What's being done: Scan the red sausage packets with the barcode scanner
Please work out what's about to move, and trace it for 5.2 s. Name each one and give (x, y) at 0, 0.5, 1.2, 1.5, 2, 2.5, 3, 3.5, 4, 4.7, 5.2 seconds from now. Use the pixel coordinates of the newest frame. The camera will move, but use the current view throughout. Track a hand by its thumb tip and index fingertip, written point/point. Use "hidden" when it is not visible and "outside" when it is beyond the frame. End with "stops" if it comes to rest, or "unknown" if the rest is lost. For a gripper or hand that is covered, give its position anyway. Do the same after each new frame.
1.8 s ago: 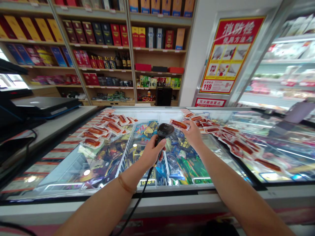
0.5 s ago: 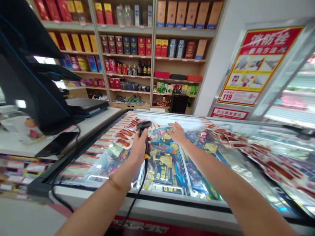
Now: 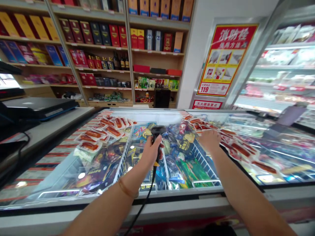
black corded barcode scanner: (157, 134) (154, 135) (157, 137) (159, 135) (167, 137) (164, 136) (91, 124) (77, 127) (154, 127) (157, 134) (160, 136)
red sausage packet: hidden hidden (175, 141) (180, 133) (183, 129) (181, 129) (131, 119) (115, 122) hidden hidden hidden
left hand: (162, 133)/(158, 140) (159, 134)/(155, 141) (162, 136)/(157, 143) (163, 138)/(159, 143) (170, 145)/(164, 147) (168, 141)/(162, 144) (96, 122)/(96, 129) (82, 124)/(83, 133) (158, 126)/(155, 133) (163, 136)/(158, 140) (165, 138)/(160, 142)

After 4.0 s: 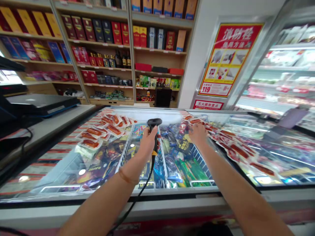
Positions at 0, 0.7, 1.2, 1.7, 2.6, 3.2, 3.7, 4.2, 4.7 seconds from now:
black corded barcode scanner: (154, 127) (157, 134) (159, 135) (167, 136) (132, 124) (63, 137) (133, 128) (154, 136) (155, 136)
red sausage packet: hidden hidden (181, 134) (181, 127) (159, 122) (108, 121) hidden hidden hidden
left hand: (158, 126)/(154, 133) (163, 136)/(157, 140) (164, 138)/(159, 141) (169, 143)/(164, 145) (135, 123)/(134, 130) (68, 133)/(70, 142) (137, 125)/(135, 132) (159, 135)/(154, 141) (160, 136)/(155, 141)
right hand: (190, 131)/(189, 128) (184, 135)/(185, 134) (184, 136)/(184, 132) (184, 131)/(183, 129) (161, 126)/(162, 125) (111, 121)/(115, 120) (171, 127)/(172, 124) (191, 132)/(192, 130) (187, 132)/(192, 132)

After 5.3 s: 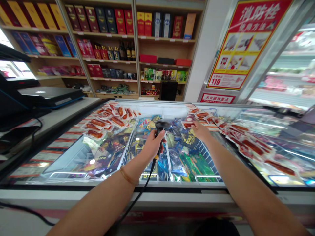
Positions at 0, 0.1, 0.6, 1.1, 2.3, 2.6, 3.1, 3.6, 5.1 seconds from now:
black corded barcode scanner: (161, 129) (162, 129) (169, 127) (170, 127) (60, 120) (102, 117) (161, 126) (160, 127) (167, 127)
red sausage packet: (189, 125) (188, 125) (189, 119) (186, 117) (118, 111) hidden hidden hidden hidden
left hand: (167, 129)/(161, 134) (167, 129)/(161, 135) (171, 133)/(166, 137) (172, 135)/(167, 137) (65, 117)/(70, 127) (106, 115)/(107, 124) (166, 125)/(161, 132) (165, 128)/(159, 133) (168, 134)/(164, 136)
right hand: (192, 125)/(192, 121) (192, 126)/(192, 124) (191, 122)/(192, 119) (188, 122)/(188, 118) (122, 113)/(119, 111) (146, 116)/(143, 113) (199, 123)/(201, 123) unknown

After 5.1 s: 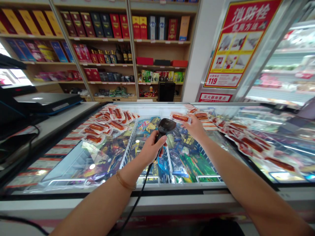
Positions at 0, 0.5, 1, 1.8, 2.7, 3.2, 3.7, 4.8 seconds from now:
black corded barcode scanner: (165, 128) (165, 129) (92, 121) (96, 126) (163, 127) (162, 127) (170, 131) (174, 129)
red sausage packet: (180, 117) (180, 117) (136, 112) hidden (110, 134) stops
red sausage packet: hidden hidden hidden hidden hidden (187, 131) (187, 129) (187, 119)
red sausage packet: hidden hidden hidden hidden hidden (187, 137) (184, 133) (131, 140)
left hand: (167, 136)/(163, 138) (167, 136)/(163, 138) (96, 120)/(99, 128) (98, 124)/(101, 132) (167, 127)/(163, 133) (168, 127)/(163, 133) (176, 134)/(170, 138) (177, 136)/(170, 139)
right hand: (182, 121)/(183, 116) (181, 121)/(182, 115) (138, 115)/(139, 106) (140, 122)/(142, 114) (188, 124)/(189, 125) (182, 132)/(186, 128) (186, 136)/(188, 130) (188, 122)/(188, 113)

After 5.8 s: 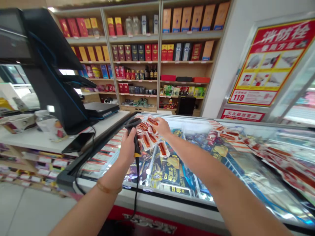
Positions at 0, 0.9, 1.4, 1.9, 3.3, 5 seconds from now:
black corded barcode scanner: (132, 127) (199, 136) (202, 143) stops
red sausage packet: hidden hidden (224, 136) (219, 138) (210, 136) hidden
left hand: (138, 127)/(136, 133) (206, 139)/(197, 143) (207, 147)/(199, 151) stops
right hand: (153, 126)/(153, 122) (223, 144)/(221, 140) (226, 138)/(227, 137) (219, 142)/(219, 137) (216, 141)/(213, 134) (222, 136)/(223, 138)

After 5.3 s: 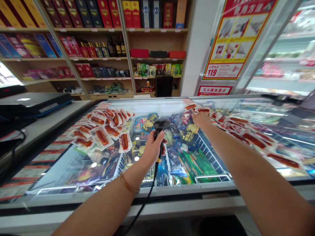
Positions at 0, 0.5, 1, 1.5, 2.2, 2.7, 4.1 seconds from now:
black corded barcode scanner: (160, 128) (160, 130) (163, 130) (168, 131) (166, 129) (86, 119) (157, 126)
red sausage packet: hidden (180, 124) (186, 124) (186, 116) (186, 117) (145, 107) hidden
left hand: (166, 130)/(161, 135) (165, 132)/(160, 136) (169, 135)/(163, 138) (171, 138)/(165, 141) (170, 138)/(165, 139) (90, 118)/(97, 126) (161, 130)/(158, 135)
right hand: (189, 112)/(192, 115) (178, 124)/(181, 126) (189, 128)/(190, 121) (189, 122)/(189, 114) (189, 123)/(189, 115) (148, 113)/(149, 105) (193, 111)/(191, 107)

